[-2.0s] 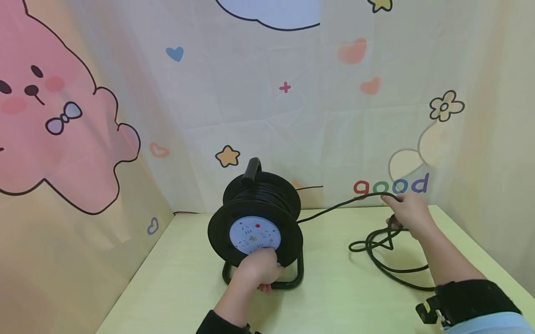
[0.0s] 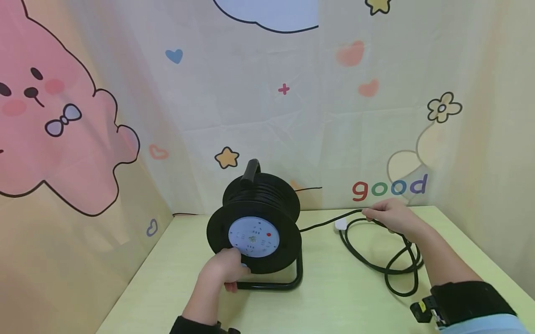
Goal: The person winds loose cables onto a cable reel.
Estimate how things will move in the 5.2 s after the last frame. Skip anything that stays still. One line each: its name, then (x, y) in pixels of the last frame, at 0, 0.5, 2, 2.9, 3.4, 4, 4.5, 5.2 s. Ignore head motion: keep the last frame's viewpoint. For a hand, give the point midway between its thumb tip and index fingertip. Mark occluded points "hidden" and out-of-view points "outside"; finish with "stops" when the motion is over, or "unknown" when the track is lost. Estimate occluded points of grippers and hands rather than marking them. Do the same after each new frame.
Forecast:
black cable with white plug: (383, 247) (360, 252) (350, 252) (372, 244) (384, 242) (402, 245) (415, 238) (408, 239)
left hand: (249, 268) (224, 251) (222, 234) (223, 234) (223, 234) (223, 234) (223, 233) (227, 223)
right hand: (363, 214) (339, 222) (355, 225) (376, 198) (375, 205) (402, 197) (401, 199) (391, 206)

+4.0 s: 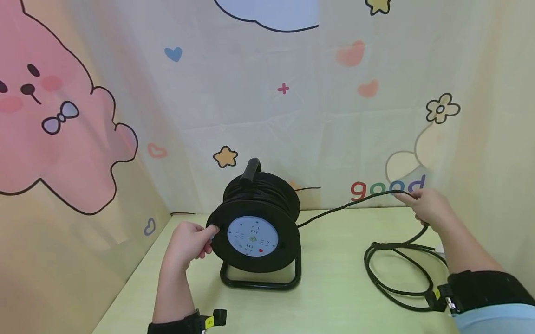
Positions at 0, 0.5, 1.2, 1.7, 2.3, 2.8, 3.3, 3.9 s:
black cable with white plug: (400, 245) (412, 238) (405, 239) (398, 241) (400, 248) (404, 241) (403, 240) (394, 245)
left hand: (222, 233) (221, 232) (226, 223) (242, 213) (272, 221) (291, 238) (292, 243) (292, 248)
right hand: (400, 198) (399, 200) (389, 207) (370, 209) (344, 216) (319, 225) (319, 228) (383, 217)

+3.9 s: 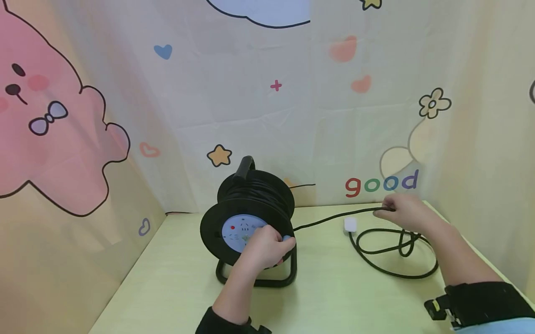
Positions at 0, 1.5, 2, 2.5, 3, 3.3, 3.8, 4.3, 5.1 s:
black cable with white plug: (387, 240) (368, 243) (351, 245) (349, 251) (347, 252) (348, 249) (351, 240) (380, 252) (377, 246)
left hand: (287, 245) (282, 257) (263, 268) (247, 268) (237, 265) (236, 265) (235, 262) (233, 262) (224, 255)
right hand: (376, 212) (343, 216) (320, 215) (309, 220) (305, 224) (321, 219) (356, 209) (376, 208) (367, 213)

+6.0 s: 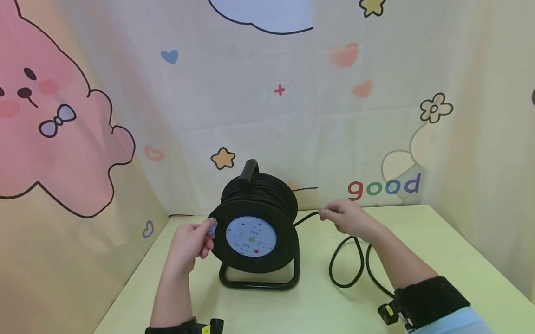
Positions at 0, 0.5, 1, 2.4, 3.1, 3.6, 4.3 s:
black cable with white plug: (356, 252) (354, 251) (356, 251) (375, 242) (352, 254) (341, 258) (343, 255)
left hand: (223, 225) (232, 216) (232, 216) (240, 212) (286, 229) (293, 245) (292, 249)
right hand: (320, 214) (307, 222) (335, 227) (368, 208) (328, 220) (309, 227) (337, 232)

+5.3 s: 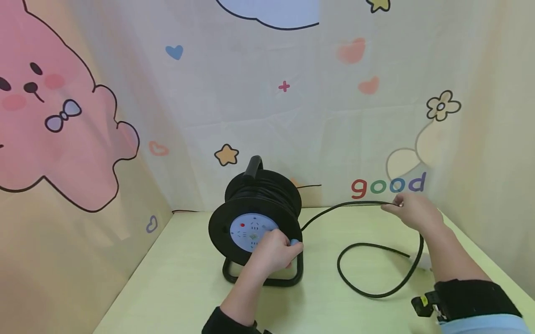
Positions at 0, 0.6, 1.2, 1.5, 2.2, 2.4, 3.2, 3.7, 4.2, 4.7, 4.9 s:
black cable with white plug: (378, 243) (387, 241) (374, 239) (365, 244) (345, 254) (342, 254) (373, 232) (390, 235) (380, 235) (360, 235) (355, 236)
left hand: (295, 248) (293, 252) (276, 267) (261, 269) (229, 252) (226, 248) (225, 244) (225, 243) (224, 233) (235, 214) (242, 210)
right hand: (382, 207) (387, 204) (359, 212) (339, 216) (311, 227) (312, 227) (374, 210) (390, 205) (379, 205) (354, 206) (346, 207)

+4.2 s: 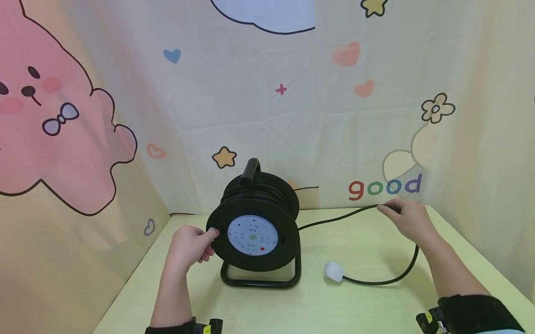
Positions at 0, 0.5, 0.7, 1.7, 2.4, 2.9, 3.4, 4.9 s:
black cable with white plug: (376, 236) (357, 236) (352, 237) (334, 263) (376, 226) (381, 208) (381, 209) (308, 227)
left hand: (222, 235) (233, 216) (240, 212) (285, 225) (286, 228) (288, 229) (289, 232) (252, 268)
right hand: (376, 206) (351, 207) (343, 208) (308, 220) (350, 210) (399, 210) (400, 210) (310, 229)

